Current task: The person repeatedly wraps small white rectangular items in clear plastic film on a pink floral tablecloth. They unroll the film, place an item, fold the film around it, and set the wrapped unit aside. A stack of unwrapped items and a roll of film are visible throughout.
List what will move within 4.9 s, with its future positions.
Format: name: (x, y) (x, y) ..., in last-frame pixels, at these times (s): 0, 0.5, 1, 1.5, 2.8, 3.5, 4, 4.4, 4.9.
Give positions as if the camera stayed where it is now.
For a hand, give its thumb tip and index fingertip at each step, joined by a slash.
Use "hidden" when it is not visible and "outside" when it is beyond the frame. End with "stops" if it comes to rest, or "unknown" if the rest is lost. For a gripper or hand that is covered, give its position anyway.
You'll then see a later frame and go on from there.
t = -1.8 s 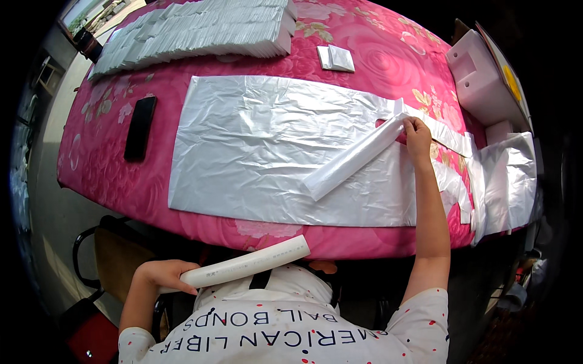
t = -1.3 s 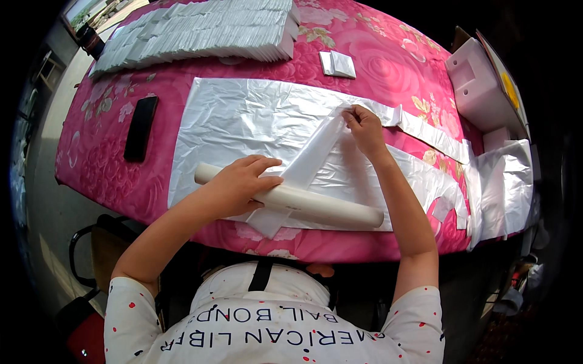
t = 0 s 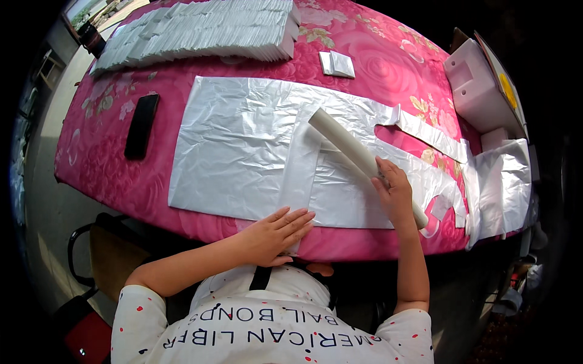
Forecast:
white plastic pipe: (367, 165) (311, 156) (307, 122) stops
translucent white plastic bag: (299, 177) (295, 186) (294, 188) (294, 198) (296, 173) (299, 189) (296, 170) (304, 173) (303, 172)
left hand: (291, 261)/(311, 228) (290, 253)/(308, 234) (283, 256)/(300, 240) (279, 239)/(294, 208) (289, 199)/(295, 169) (278, 209)/(291, 183) (285, 176)/(273, 145) (307, 197)/(303, 158) (315, 204)/(299, 153)
right hand: (373, 181)/(376, 159) (318, 167)/(309, 146) (316, 170)/(300, 152) (309, 219)/(297, 206) (309, 189)/(299, 169) (314, 202)/(305, 192) (304, 173)/(313, 185) (305, 172)/(312, 184) (317, 190)/(327, 188)

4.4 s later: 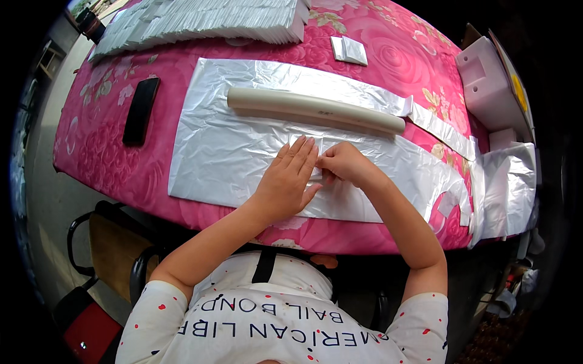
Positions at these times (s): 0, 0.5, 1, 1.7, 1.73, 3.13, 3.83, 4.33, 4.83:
white plastic pipe: (318, 107) (318, 107) (318, 107) (318, 107) (318, 107) (364, 172) (371, 176) (376, 180) (379, 181)
translucent white plastic bag: (312, 161) (311, 160) (295, 151) (288, 164) (304, 133) (363, 55) stops
translucent white plastic bag: (269, 139) (269, 139) (269, 139) (269, 139) (269, 139) (269, 139) (269, 139) (269, 139) (357, 148)
left hand: (315, 186)/(313, 146) (322, 194)/(307, 140) (254, 244)/(262, 240) (246, 225)/(247, 203) (246, 224)/(246, 202) (364, 226)/(374, 184) (373, 220)/(383, 176) (375, 219)/(384, 179) (388, 220)/(391, 184)
right hand: (313, 160)/(320, 173) (325, 179)/(336, 178) (264, 178)/(272, 142) (309, 157)/(311, 152) (325, 131)/(326, 128) (403, 185)/(412, 165) (423, 188)/(428, 169) (452, 191)/(456, 181) (414, 197)/(420, 199)

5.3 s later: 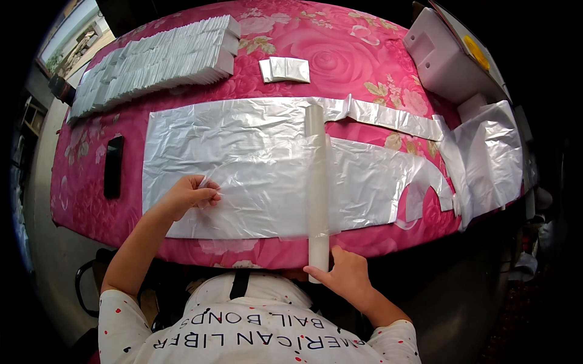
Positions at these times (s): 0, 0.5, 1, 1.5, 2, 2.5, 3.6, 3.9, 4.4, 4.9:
white plastic pipe: (317, 191) (323, 195) (321, 196) (319, 195) (319, 195) (319, 195) (310, 196) (229, 190) (163, 190) (170, 198)
translucent white plastic bag: (260, 168) (260, 167) (256, 167) (254, 167) (257, 165) (250, 158) (235, 163) (226, 162) (187, 161) (204, 162)
left hand: (215, 192)/(218, 190) (195, 172)/(200, 157) (307, 198)/(307, 166) (306, 197)/(306, 167) (307, 199)/(307, 167) (309, 197)/(309, 166) (246, 126)/(273, 136) (160, 164)/(192, 166) (151, 251)/(151, 237) (165, 283)/(185, 256)
right hand: (311, 266)/(328, 253) (317, 267)/(326, 263) (316, 259)/(330, 260) (332, 110)/(323, 112) (454, 110)/(448, 97) (180, 168)/(179, 150) (313, 219)/(308, 182) (204, 268)/(179, 233) (166, 210)/(156, 188) (148, 169)/(162, 150)

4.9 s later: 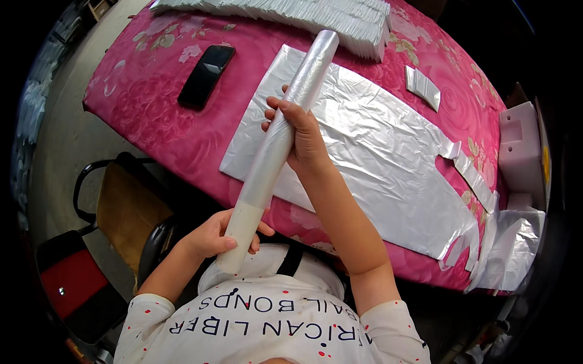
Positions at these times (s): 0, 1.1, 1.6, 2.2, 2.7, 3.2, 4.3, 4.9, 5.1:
white plastic pipe: (277, 146) (276, 206) (266, 231) (340, 187) (356, 180) (397, 175) (382, 126) stops
translucent white plastic bag: (290, 118) (313, 177) (389, 172) (356, 170) (371, 162) (353, 177) (347, 184) (349, 195) (353, 193)
left hand: (238, 241)/(264, 215) (247, 240)/(262, 242) (230, 263)/(240, 253) (329, 193)/(346, 175) (316, 254)/(341, 217) (321, 264)/(344, 227) (311, 248)/(336, 238) (320, 238)/(347, 203) (334, 232)/(352, 191)
right hand: (279, 103)/(287, 89) (356, 142)/(353, 143) (443, 147)/(441, 148) (410, 133)/(408, 136) (412, 130)/(413, 124) (404, 199)/(414, 176) (385, 168)/(379, 145) (356, 219)/(353, 204) (361, 211)/(359, 199)

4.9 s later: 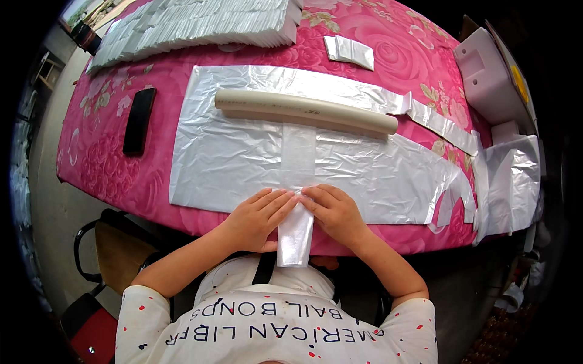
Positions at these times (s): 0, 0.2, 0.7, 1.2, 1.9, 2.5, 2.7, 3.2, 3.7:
translucent white plastic bag: (297, 189) (298, 187) (299, 156) (300, 158) (294, 182) (291, 162) (292, 162) (300, 164) (287, 164)
left hand: (282, 240)/(295, 198) (291, 231)/(294, 185) (302, 210)/(299, 167) (295, 194)/(299, 160) (278, 211)/(290, 177) (282, 171)/(262, 139) (290, 171)/(270, 130) (318, 196)/(292, 139) (256, 222)/(262, 203)
right hand: (315, 210)/(303, 198) (315, 201)/(307, 190) (311, 171)/(314, 182) (312, 181)/(310, 154) (311, 192)/(301, 185) (304, 164)/(310, 172) (304, 165)/(310, 173) (302, 176)/(313, 174) (291, 163)/(293, 140)

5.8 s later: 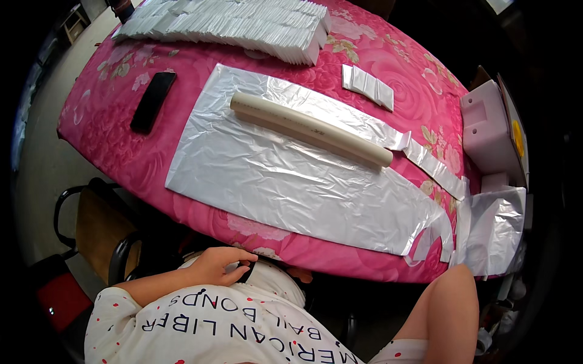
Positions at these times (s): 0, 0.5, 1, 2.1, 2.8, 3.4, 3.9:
white plastic pipe: (312, 127) (312, 127) (312, 127) (312, 127) (342, 186) (365, 194) (356, 205)
translucent white plastic bag: (278, 164) (278, 164) (278, 164) (278, 164) (310, 169) (319, 162) (290, 159)
left hand: (245, 269)/(255, 258) (246, 275)/(256, 263) (254, 266)/(265, 255) (289, 211)/(304, 195) (345, 211)/(358, 211) (354, 222)/(351, 218) (236, 162)/(238, 164)

